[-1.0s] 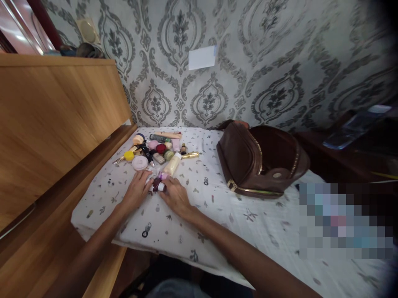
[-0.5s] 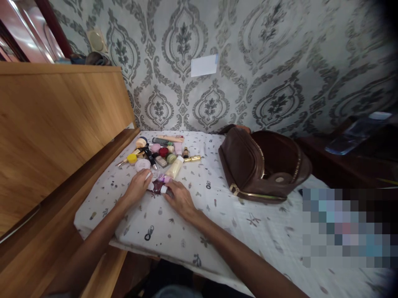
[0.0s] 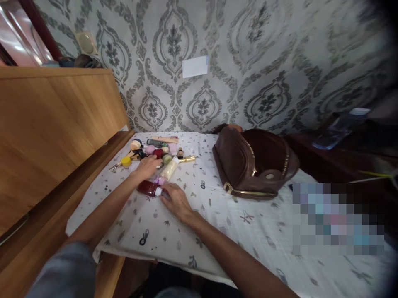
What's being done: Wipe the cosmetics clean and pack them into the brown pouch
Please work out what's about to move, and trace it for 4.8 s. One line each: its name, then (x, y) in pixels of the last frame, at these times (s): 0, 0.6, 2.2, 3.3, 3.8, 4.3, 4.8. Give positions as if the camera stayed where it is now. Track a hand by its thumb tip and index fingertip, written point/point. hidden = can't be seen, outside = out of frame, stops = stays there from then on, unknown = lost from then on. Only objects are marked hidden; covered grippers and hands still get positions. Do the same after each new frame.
beige foundation bottle with black cap: (161, 161) (171, 158) (208, 193) (207, 194) (201, 192) (203, 188) (207, 192)
white cleaning wipe: hidden (161, 174) (207, 180) (209, 173) (201, 172) (204, 170) (210, 177)
left hand: (153, 164)/(161, 163) (169, 164)/(171, 150) (206, 180)/(210, 170) (209, 180)/(212, 170) (193, 162)/(196, 170) (199, 170)/(202, 170) (207, 180)/(211, 172)
right hand: (161, 197)/(159, 190) (179, 169)/(176, 177) (204, 175)/(201, 180) (203, 177)/(202, 182) (199, 183)/(194, 188) (202, 178)/(200, 180) (204, 179)/(204, 178)

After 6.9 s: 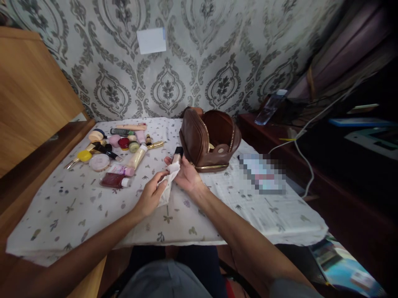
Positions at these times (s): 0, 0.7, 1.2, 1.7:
beige foundation bottle with black cap: (177, 158) (168, 159) (168, 158) (169, 165)
white cleaning wipe: (168, 182) (169, 165) (156, 177) (160, 171)
left hand: (168, 179)/(171, 173) (163, 170)/(173, 166) (161, 171)/(164, 163) (162, 175)/(166, 169)
right hand: (179, 154)/(175, 156) (172, 158)/(170, 156) (168, 160)/(170, 157) (167, 160)/(167, 162)

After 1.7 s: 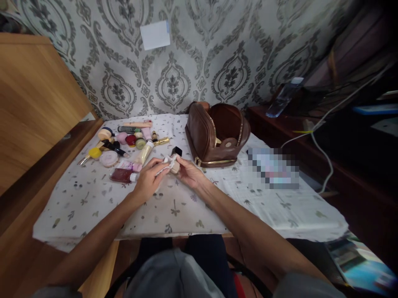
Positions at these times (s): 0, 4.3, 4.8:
beige foundation bottle with black cap: (175, 161) (231, 131) (231, 131)
right hand: (173, 155)/(173, 157) (234, 137)/(226, 129) (235, 139)/(228, 129)

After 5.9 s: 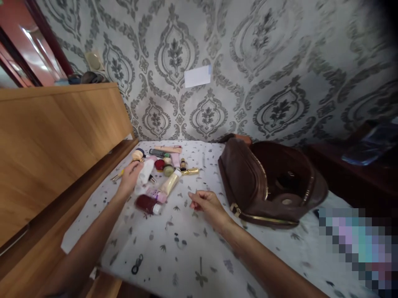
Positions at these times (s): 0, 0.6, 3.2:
white cleaning wipe: (145, 173) (116, 177) (188, 192)
round pink compact: (137, 180) (137, 180) (187, 191)
left hand: (145, 163)/(144, 167) (114, 167)/(115, 165) (196, 194)/(193, 192)
right hand: (187, 192)/(196, 205) (186, 199)/(194, 212) (189, 215)/(200, 188)

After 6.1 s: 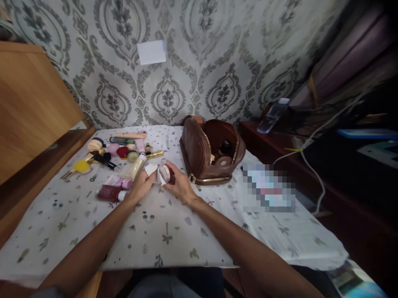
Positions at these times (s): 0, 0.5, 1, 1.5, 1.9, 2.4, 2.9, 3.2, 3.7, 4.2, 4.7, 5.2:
round pink compact: (165, 174) (167, 180) (164, 179) (167, 177) (166, 176) (166, 176) (164, 174) (162, 172) (163, 176) (165, 175) (164, 182) (166, 176)
left hand: (157, 170)/(158, 172) (168, 178)/(166, 170) (164, 174)/(164, 167) (164, 181)/(162, 161) (166, 180)/(165, 170) (164, 177)/(167, 167) (168, 180)/(166, 172) (165, 177)/(163, 173) (161, 175)/(166, 165) (167, 177)/(164, 174) (161, 176)/(164, 166) (162, 173)/(162, 167)
right hand: (162, 183)/(165, 162) (163, 186)/(158, 168) (163, 187)/(159, 166) (164, 185)/(160, 168) (162, 186)/(161, 166) (163, 185)/(160, 169) (164, 184)/(160, 169) (164, 184)/(161, 172) (162, 183)/(163, 167) (164, 183)/(164, 175) (162, 183)/(164, 178) (163, 181)/(164, 174)

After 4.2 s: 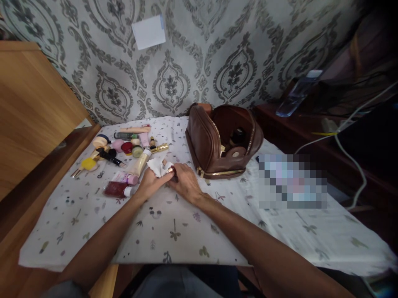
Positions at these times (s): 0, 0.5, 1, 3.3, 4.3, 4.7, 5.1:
white cleaning wipe: (159, 167) (159, 169) (157, 166) (154, 168) (164, 167) (171, 171) (162, 179)
round pink compact: (170, 171) (169, 177) (171, 171) (169, 166) (175, 161) (177, 166) (168, 172)
left hand: (172, 172)/(169, 169) (166, 172)/(168, 161) (166, 168)/(167, 162) (160, 162)/(158, 164) (165, 164)/(170, 158) (170, 171)/(174, 159) (161, 162)/(166, 168)
right hand: (170, 178)/(169, 170) (168, 178)/(170, 173) (169, 176)/(170, 169) (167, 172)/(168, 163) (168, 170)/(180, 157) (166, 177)/(172, 161) (165, 186)/(164, 160)

